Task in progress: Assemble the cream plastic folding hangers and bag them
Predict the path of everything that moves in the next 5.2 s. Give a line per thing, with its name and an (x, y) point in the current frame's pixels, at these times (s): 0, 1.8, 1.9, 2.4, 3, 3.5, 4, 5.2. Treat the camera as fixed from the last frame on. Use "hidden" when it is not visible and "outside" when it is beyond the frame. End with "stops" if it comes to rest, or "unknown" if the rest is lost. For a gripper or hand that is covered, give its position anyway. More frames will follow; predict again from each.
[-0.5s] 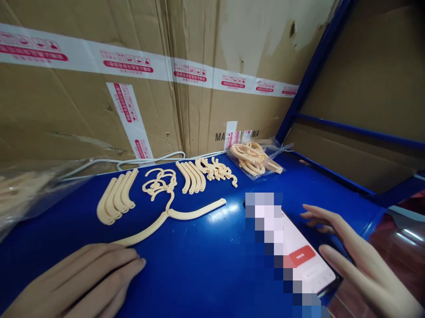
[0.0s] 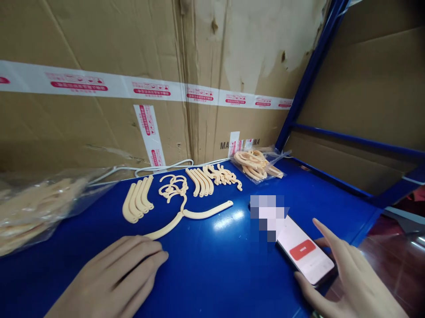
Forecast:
cream plastic hanger arm: (127, 202) (127, 202) (127, 202) (127, 202) (127, 202) (128, 199) (128, 201) (122, 237)
cream plastic hanger hook: hidden hidden hidden hidden hidden (169, 187) (164, 187) (183, 204)

